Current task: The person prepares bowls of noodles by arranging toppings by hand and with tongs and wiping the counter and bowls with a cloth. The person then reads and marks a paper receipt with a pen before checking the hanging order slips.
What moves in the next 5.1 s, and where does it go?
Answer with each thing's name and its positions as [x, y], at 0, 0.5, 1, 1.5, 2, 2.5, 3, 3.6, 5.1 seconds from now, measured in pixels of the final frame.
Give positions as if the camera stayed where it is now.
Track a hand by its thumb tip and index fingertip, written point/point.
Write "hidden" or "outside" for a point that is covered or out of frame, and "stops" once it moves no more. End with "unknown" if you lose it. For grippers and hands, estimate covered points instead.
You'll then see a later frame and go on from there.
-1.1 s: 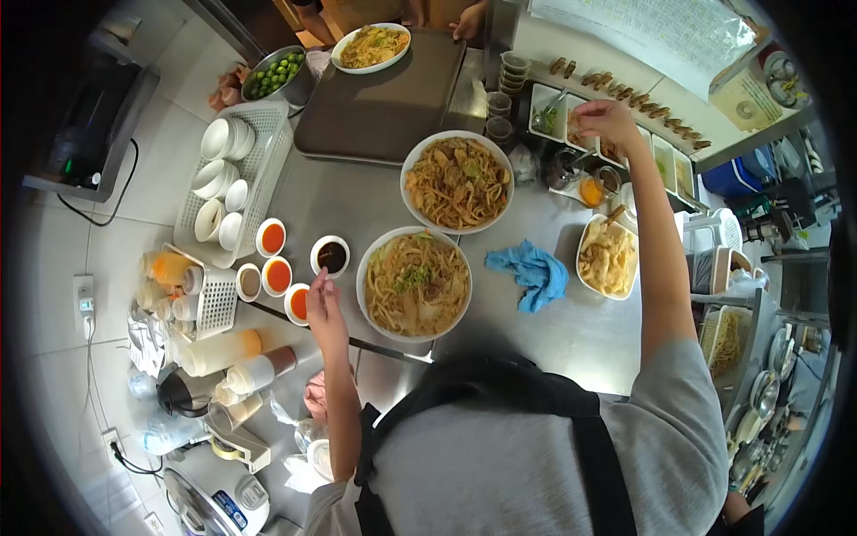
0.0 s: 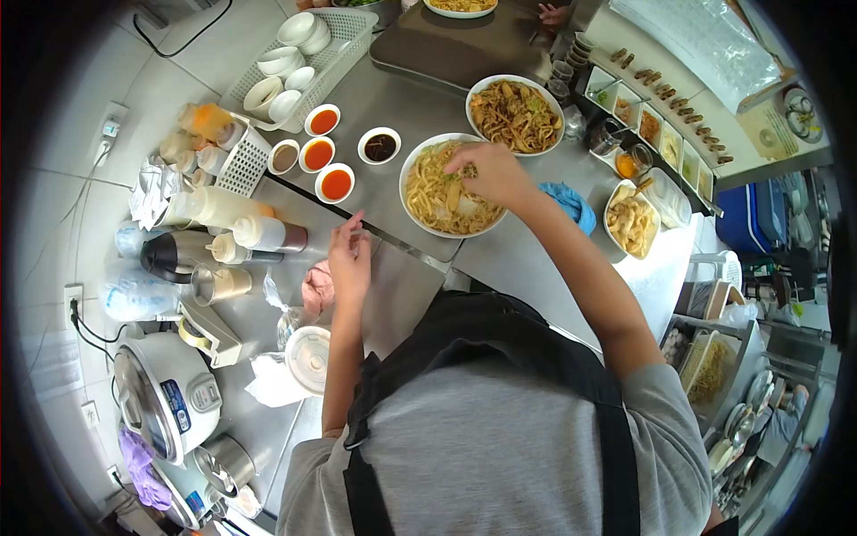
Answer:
blue cloth: [570, 206] [569, 332] [570, 316] [571, 301] [571, 287] [583, 240] stops
white paper order slip: hidden hidden hidden [174, 134] [360, 269] [352, 303] [370, 314] [370, 313] [380, 307]
pen: hidden hidden hidden hidden hidden hidden [395, 286] [416, 278] [408, 302]
right hand: [468, 171]/[458, 165] [569, 323]/[567, 319] [627, 339]/[624, 336] unknown

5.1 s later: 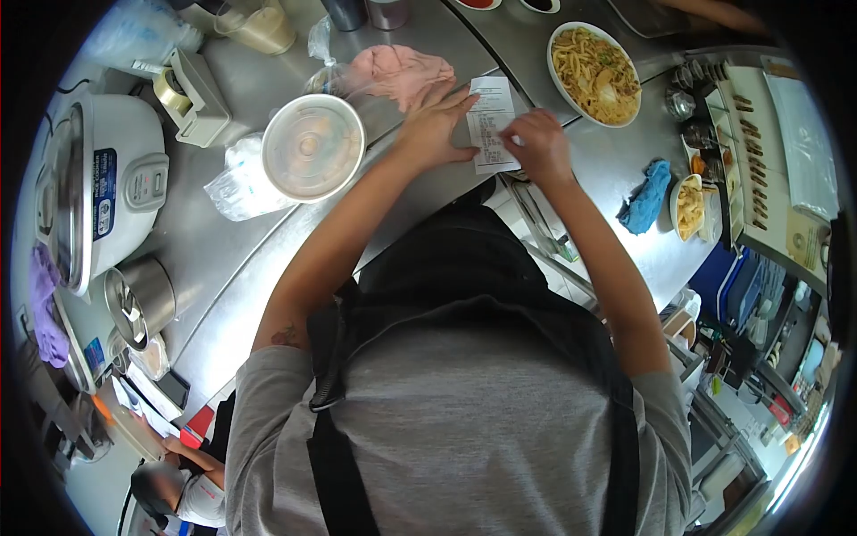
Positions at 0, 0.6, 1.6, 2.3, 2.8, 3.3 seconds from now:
blue cloth: [647, 197] [653, 197] [685, 196] [767, 192] stops
right hand: [509, 137]/[514, 136] [647, 222]/[653, 206] [643, 201]/[651, 197] [663, 160]/[658, 148] [663, 149]/[656, 135] [660, 116]/[655, 99]

